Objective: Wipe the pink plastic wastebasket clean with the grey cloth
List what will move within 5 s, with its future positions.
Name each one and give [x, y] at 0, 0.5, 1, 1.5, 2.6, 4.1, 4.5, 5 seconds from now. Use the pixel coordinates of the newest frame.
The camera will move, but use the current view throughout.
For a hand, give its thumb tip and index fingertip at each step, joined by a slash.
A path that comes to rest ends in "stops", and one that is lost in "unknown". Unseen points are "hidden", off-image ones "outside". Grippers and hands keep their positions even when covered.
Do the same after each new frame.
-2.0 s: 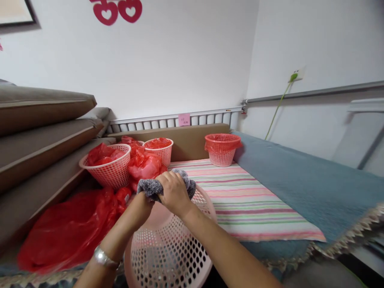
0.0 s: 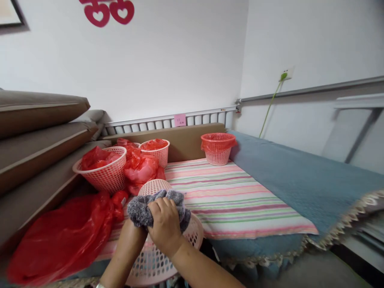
pink plastic wastebasket: [161, 232] [150, 229] [155, 233] [148, 232] [157, 225] [178, 212] [176, 219] [177, 216]
grey cloth: [156, 208] [180, 206] [150, 213] [177, 204] [193, 224] [160, 211] [211, 201] [169, 215]
left hand: [151, 211]/[152, 204] [127, 230]/[128, 217] [135, 225]/[141, 225] [126, 227]/[125, 215] unknown
right hand: [148, 217]/[148, 209] [187, 203]/[185, 198] [146, 221]/[148, 211] [183, 204]/[180, 199] [200, 228]/[195, 213] [160, 220]/[152, 207] [210, 195]/[208, 187] [171, 223]/[164, 211]

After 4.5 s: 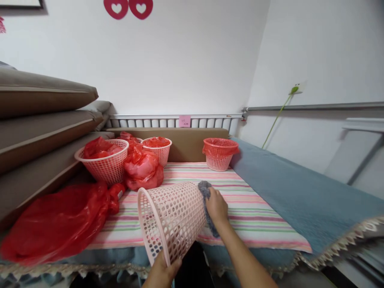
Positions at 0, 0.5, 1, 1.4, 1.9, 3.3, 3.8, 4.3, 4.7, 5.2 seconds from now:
pink plastic wastebasket: [171, 218] [173, 215] [169, 218] [166, 221] [173, 216] [170, 222] [169, 226] [174, 219] stops
grey cloth: [207, 204] [165, 213] [205, 203] [199, 207] [164, 208] [203, 203] [203, 205] [167, 213] [205, 205] [171, 212]
left hand: [181, 258]/[182, 236] [181, 259]/[183, 248] unknown
right hand: [207, 198]/[205, 190] [166, 221]/[160, 208] [204, 192]/[204, 186] [195, 197]/[196, 191] [166, 214]/[162, 205] [202, 192]/[202, 187] [197, 199]/[196, 192] [163, 217]/[160, 207] [205, 193]/[204, 187] [169, 217]/[166, 207]

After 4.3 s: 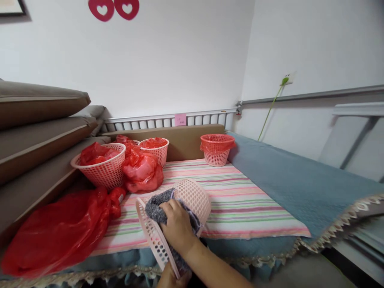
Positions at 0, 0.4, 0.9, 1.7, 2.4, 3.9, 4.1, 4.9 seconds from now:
grey cloth: [168, 213] [206, 201] [172, 211] [210, 204] [187, 207] [210, 201] [212, 205] [200, 204]
left hand: [190, 271]/[191, 254] [190, 262]/[184, 228] unknown
right hand: [165, 217]/[161, 207] [204, 189]/[203, 183] [170, 216]/[167, 207] [207, 193]/[207, 187] [187, 203]/[183, 195] [208, 190]/[207, 183] [210, 193]/[210, 186] [198, 195]/[196, 187]

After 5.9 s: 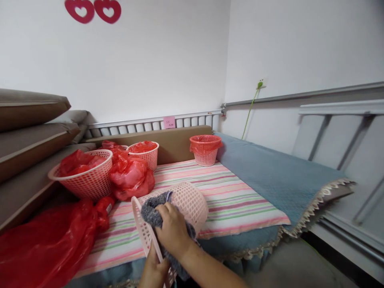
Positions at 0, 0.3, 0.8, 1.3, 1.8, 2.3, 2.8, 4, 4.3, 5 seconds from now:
pink plastic wastebasket: [172, 220] [167, 226] [164, 229] [171, 221] [168, 226] [169, 223] [166, 230] [169, 228] [169, 227] hidden
grey cloth: [163, 219] [198, 205] [196, 210] [162, 222] [204, 205] [156, 216] [197, 206] [201, 203] [206, 205] [157, 220]
left hand: [173, 250]/[163, 226] [178, 256]/[173, 229] [172, 243]/[163, 220] [175, 258]/[171, 238] [174, 251]/[161, 219] [171, 252]/[166, 232] [174, 261]/[169, 227] [177, 270]/[181, 252] [177, 273]/[171, 235] unknown
right hand: [159, 222]/[156, 211] [194, 193]/[193, 187] [191, 197]/[190, 192] [158, 224]/[155, 213] [202, 193]/[202, 187] [153, 223]/[148, 213] [194, 194]/[193, 188] [197, 190]/[195, 186] [204, 192]/[203, 187] [152, 228]/[148, 215]

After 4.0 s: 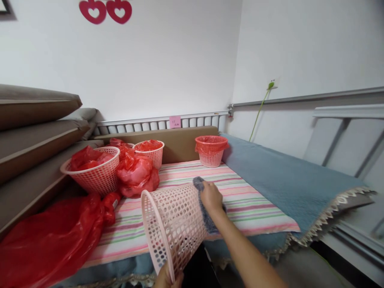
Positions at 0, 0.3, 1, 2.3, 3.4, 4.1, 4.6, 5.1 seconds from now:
grey cloth: [206, 202] [211, 205] [163, 216] [165, 213] [163, 215] [206, 202] [167, 224] [208, 201]
left hand: [182, 266]/[186, 250] [182, 269]/[176, 232] unknown
right hand: [203, 190]/[200, 186] [210, 192]/[208, 187] [158, 224]/[154, 211] [157, 216]/[154, 206] [154, 215]/[153, 209] [204, 187]/[203, 184] [157, 212]/[154, 206] [204, 186]/[204, 184]

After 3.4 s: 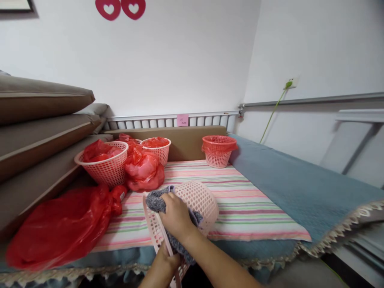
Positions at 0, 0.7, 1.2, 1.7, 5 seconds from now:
pink plastic wastebasket: [181, 218] [178, 221] [180, 219] hidden [185, 231]
grey cloth: [169, 210] [212, 202] [173, 220] [214, 201] [217, 210]
left hand: [189, 251]/[187, 239] [196, 257]/[192, 225] [197, 264]/[197, 244] unknown
right hand: [161, 209]/[159, 204] [211, 187]/[210, 184] [164, 207]/[161, 201] [211, 186]/[210, 184] [218, 194]/[215, 189]

